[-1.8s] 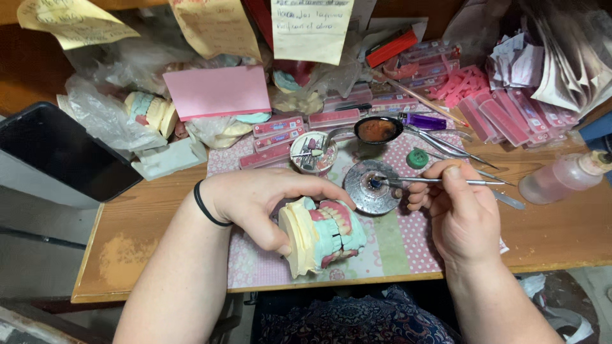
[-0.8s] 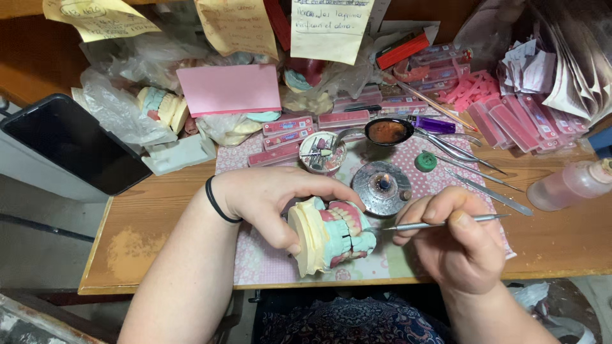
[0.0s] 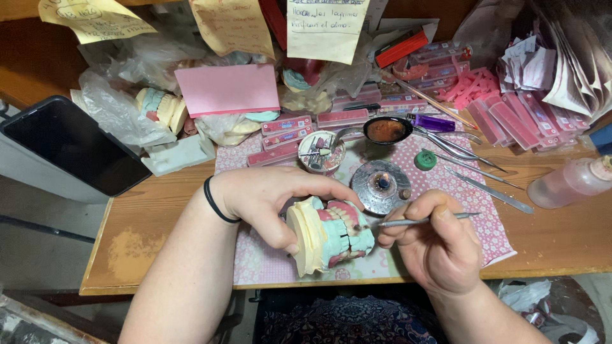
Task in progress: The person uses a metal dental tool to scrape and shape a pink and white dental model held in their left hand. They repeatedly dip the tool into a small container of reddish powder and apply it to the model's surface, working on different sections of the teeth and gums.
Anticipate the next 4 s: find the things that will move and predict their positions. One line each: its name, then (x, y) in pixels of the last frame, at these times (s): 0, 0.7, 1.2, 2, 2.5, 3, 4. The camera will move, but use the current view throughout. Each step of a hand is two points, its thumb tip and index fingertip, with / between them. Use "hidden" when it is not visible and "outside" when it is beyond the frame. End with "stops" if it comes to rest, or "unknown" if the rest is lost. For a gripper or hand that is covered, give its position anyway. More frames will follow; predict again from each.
metal wax carver with pointed end: (421, 221) (426, 226) (425, 224) (432, 228) (443, 226) (455, 199) (444, 185)
right hand: (440, 214)/(412, 215) (443, 223)/(417, 221) (444, 220)/(417, 218) (450, 226)/(425, 224) (454, 223)/(435, 221) (478, 195)/(448, 192) (456, 174)/(431, 176)

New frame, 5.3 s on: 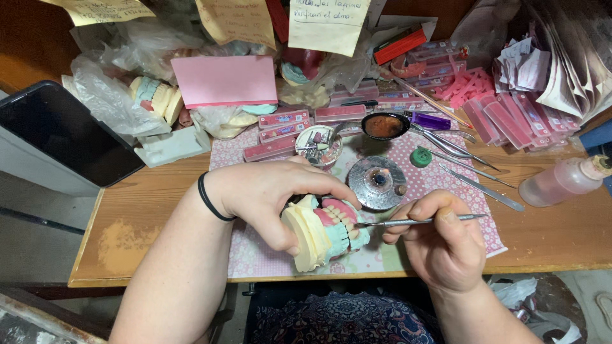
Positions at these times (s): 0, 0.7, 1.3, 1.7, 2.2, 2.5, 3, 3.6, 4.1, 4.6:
dental model with pink wax gums: (324, 232) (325, 232) (327, 229) (330, 228) (331, 229) (330, 226) (342, 239) (343, 240) (344, 239) (347, 235)
metal wax carver with pointed end: (421, 222) (427, 220) (428, 225) (474, 171) (449, 183) (443, 186) (460, 197) (439, 241) (476, 149) (462, 143)
left hand: (292, 248)/(355, 210) (294, 249)/(357, 207) (296, 247)/(359, 205) (305, 247)/(360, 204) (311, 258)/(347, 197) (330, 271)/(326, 189) (346, 263)/(328, 213) (355, 266)/(332, 209) (362, 273)/(331, 210) (362, 260)/(326, 204)
right hand: (442, 217)/(415, 216) (443, 217)/(412, 213) (450, 225)/(417, 219) (491, 168)/(462, 159) (457, 173)/(433, 176) (442, 176)/(420, 178) (476, 187)/(446, 187) (454, 251)/(426, 238) (482, 137)/(456, 138) (470, 132)/(445, 134)

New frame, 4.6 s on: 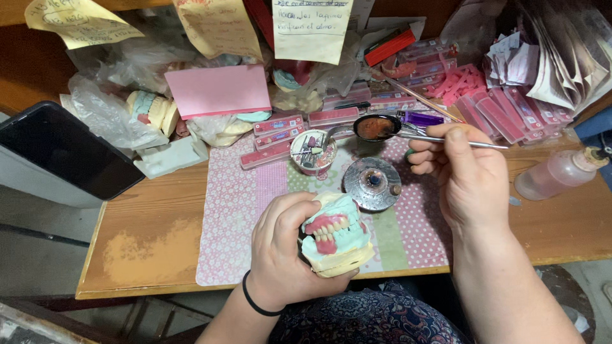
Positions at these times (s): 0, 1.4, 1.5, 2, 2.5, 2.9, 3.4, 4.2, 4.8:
dental model with pink wax gums: (337, 235) (337, 235) (337, 234) (334, 234) (330, 230) (329, 228) (328, 228) (329, 226) (335, 225)
metal wax carver with pointed end: (447, 140) (427, 228) (438, 227) (461, 144) (442, 178) (432, 195) (428, 189) stops
long thin metal dental spatula: (463, 165) (463, 165) (463, 165) (463, 165) (463, 165) (463, 165) (463, 165) (463, 165) (480, 162)
right hand: (453, 129)/(431, 132) (442, 232)/(416, 221) (449, 231)/(424, 218) (452, 136)/(440, 135) (448, 192)/(442, 180) (435, 202)/(428, 189) (423, 206)/(435, 181) (425, 205)/(436, 178) (509, 181)/(511, 178)

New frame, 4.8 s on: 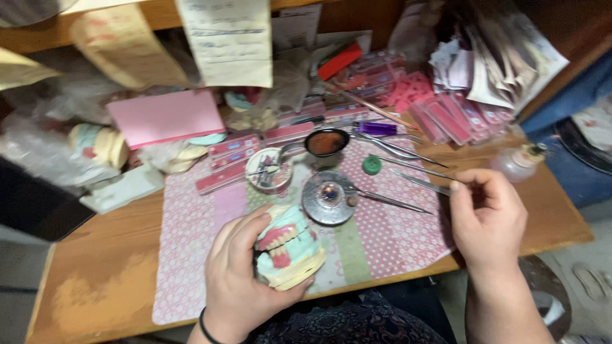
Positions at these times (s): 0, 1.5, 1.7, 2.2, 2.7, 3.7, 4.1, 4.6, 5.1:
dental model with pink wax gums: (289, 247) (301, 245) (307, 245) (312, 245) stops
long thin metal dental spatula: (421, 170) (432, 173) (463, 214) (421, 226) (426, 230) (425, 227) (424, 231) (427, 222) (420, 211)
left hand: (312, 272)/(266, 218) (321, 264)/(279, 213) (326, 264)/(287, 209) (330, 264)/(297, 213) stops
right hand: (459, 183)/(459, 180) (441, 173)/(434, 177) (406, 213)/(424, 206) (364, 228)/(385, 217) (355, 230)/(377, 221) (354, 229)/(372, 223) (351, 232)/(368, 224) (356, 230)/(373, 222) (355, 227)/(371, 215)

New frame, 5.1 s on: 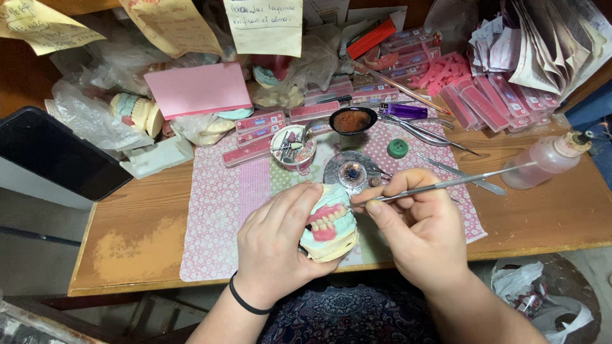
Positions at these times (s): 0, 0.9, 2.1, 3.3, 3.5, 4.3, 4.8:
long thin metal dental spatula: (444, 184) (431, 70) (497, 96) (440, 229) (443, 226) (439, 231) (442, 227)
right hand: (374, 205)/(392, 195) (392, 104)/(398, 96) (413, 105)/(439, 96) (368, 215)/(389, 215) (368, 217)/(389, 215) (366, 218)/(383, 218) (365, 216)/(383, 216)

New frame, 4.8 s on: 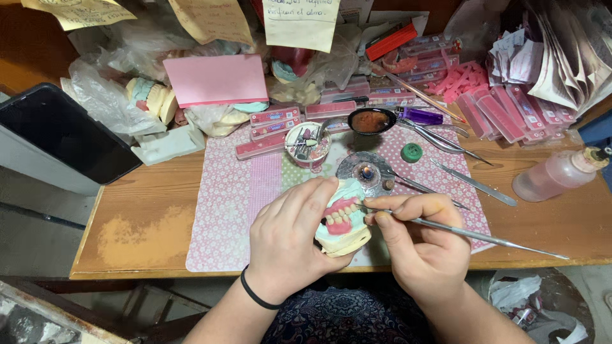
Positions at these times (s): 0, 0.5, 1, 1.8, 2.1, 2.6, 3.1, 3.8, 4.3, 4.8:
dental model with pink wax gums: (343, 217) (343, 216) (341, 216) (341, 217) (342, 217) (342, 217) (345, 218) (343, 217) (343, 217) (326, 224)
long thin metal dental spatula: (463, 232) (471, 221) (461, 246) (460, 252) (461, 251) (472, 228) (479, 72) (456, 59) (462, 66) (447, 145)
left hand: (356, 238)/(334, 181) (356, 239)/(334, 181) (356, 238)/(334, 182) (360, 241)/(333, 181) (358, 241)/(334, 181) (357, 239)/(333, 183) (353, 239)/(335, 183) (352, 241)/(331, 182) (355, 242)/(331, 182) (343, 252)/(317, 191)
right hand: (383, 217)/(403, 218) (386, 217)/(408, 214) (378, 222)/(397, 221) (374, 225)/(390, 228) (376, 227)/(391, 227) (384, 221)/(403, 217) (414, 110)/(428, 97) (415, 98)/(421, 87) (420, 99)/(433, 91) (459, 158)/(456, 143)

